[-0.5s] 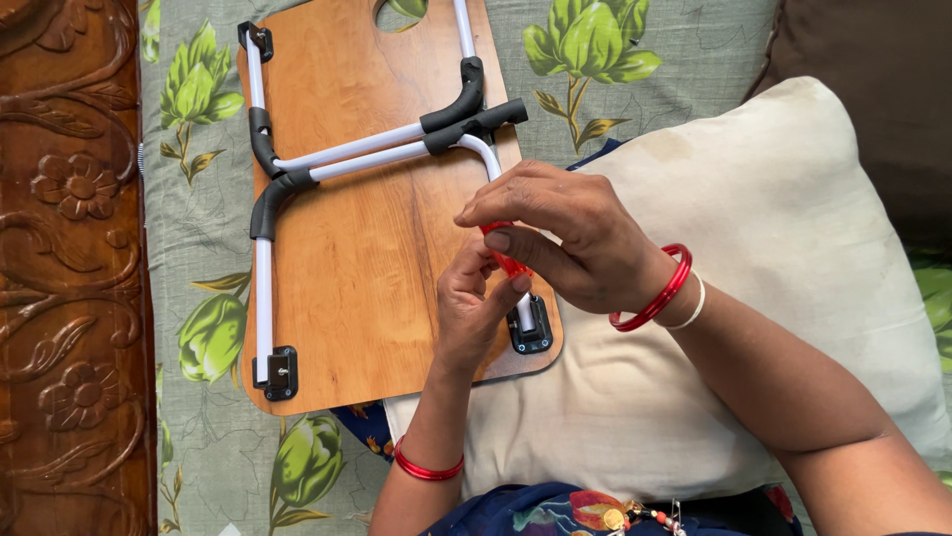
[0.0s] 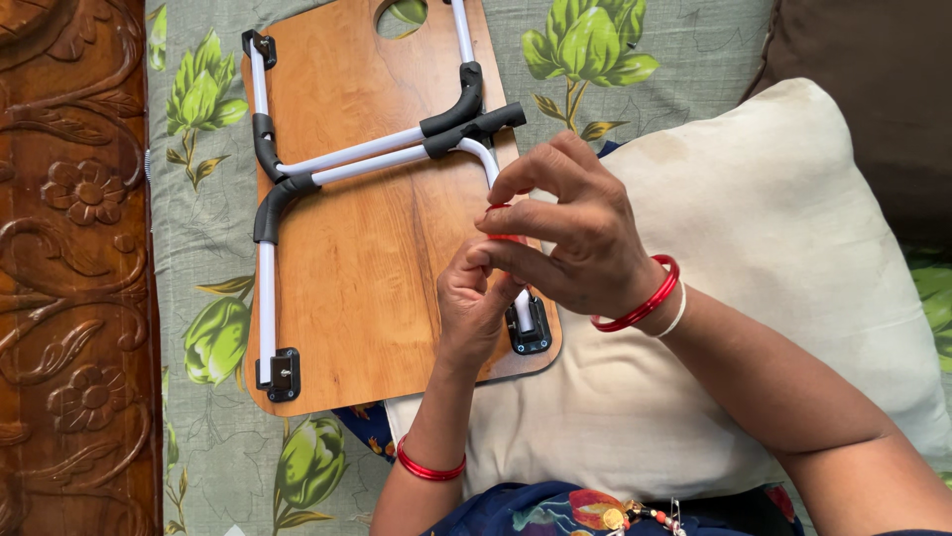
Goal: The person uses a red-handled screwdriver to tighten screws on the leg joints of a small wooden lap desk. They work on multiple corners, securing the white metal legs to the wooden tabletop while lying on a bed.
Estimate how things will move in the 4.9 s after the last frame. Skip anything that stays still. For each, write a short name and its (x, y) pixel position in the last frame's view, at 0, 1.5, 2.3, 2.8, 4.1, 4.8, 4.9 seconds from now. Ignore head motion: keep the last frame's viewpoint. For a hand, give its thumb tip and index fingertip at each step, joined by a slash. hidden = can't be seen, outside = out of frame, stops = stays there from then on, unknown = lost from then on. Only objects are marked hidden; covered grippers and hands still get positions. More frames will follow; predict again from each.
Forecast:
red-handled screwdriver: (509, 253) (510, 255) (506, 259) (502, 246) (518, 240) (520, 241) (528, 245)
left hand: (524, 275)/(516, 254) (551, 283)/(537, 268) (530, 289)/(525, 266) (506, 269)/(527, 256) (528, 279)/(524, 257) (534, 283)/(525, 261) (536, 283)/(530, 256)
right hand: (479, 253)/(493, 226) (466, 274)/(513, 236) (493, 298)/(473, 245) (485, 258)/(474, 218) (479, 257)/(509, 217) (477, 263)/(501, 218) (476, 259)/(524, 224)

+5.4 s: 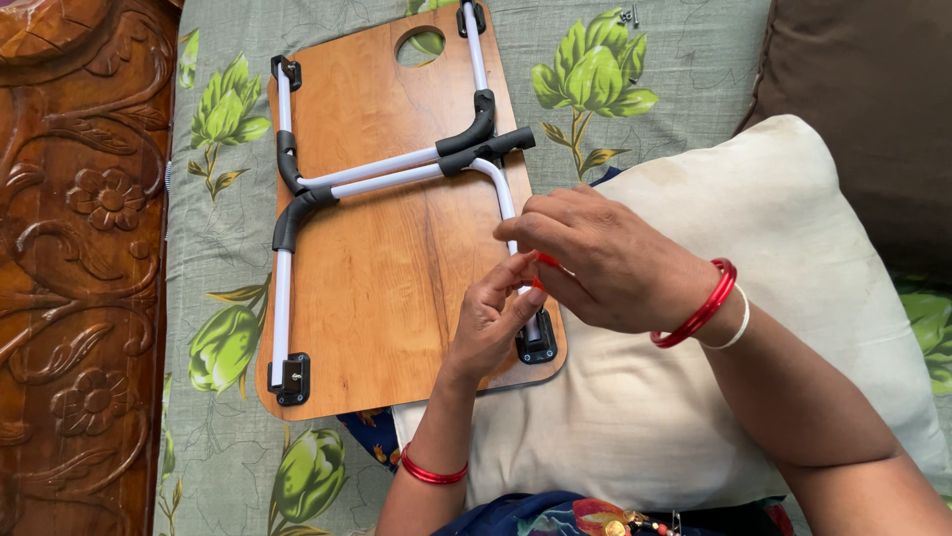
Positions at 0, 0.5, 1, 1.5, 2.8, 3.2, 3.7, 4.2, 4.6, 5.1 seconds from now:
red-handled screwdriver: (543, 272) (543, 270) (560, 269) (563, 278) (598, 261) (617, 254) (603, 268) (611, 261) (605, 266) (619, 273)
left hand: (541, 294)/(544, 254) (540, 293)/(544, 271) (547, 261)/(551, 272) (542, 273)/(563, 268) (570, 258)/(556, 286) (571, 261)/(553, 289) stops
right hand: (523, 276)/(505, 238) (516, 265)/(523, 227) (533, 269)/(547, 217) (539, 271)/(553, 229) (608, 260)/(608, 224) (638, 197)/(618, 189) (595, 252)/(619, 239) (608, 243)/(615, 216) (616, 272)/(612, 248) (613, 264)/(624, 228)

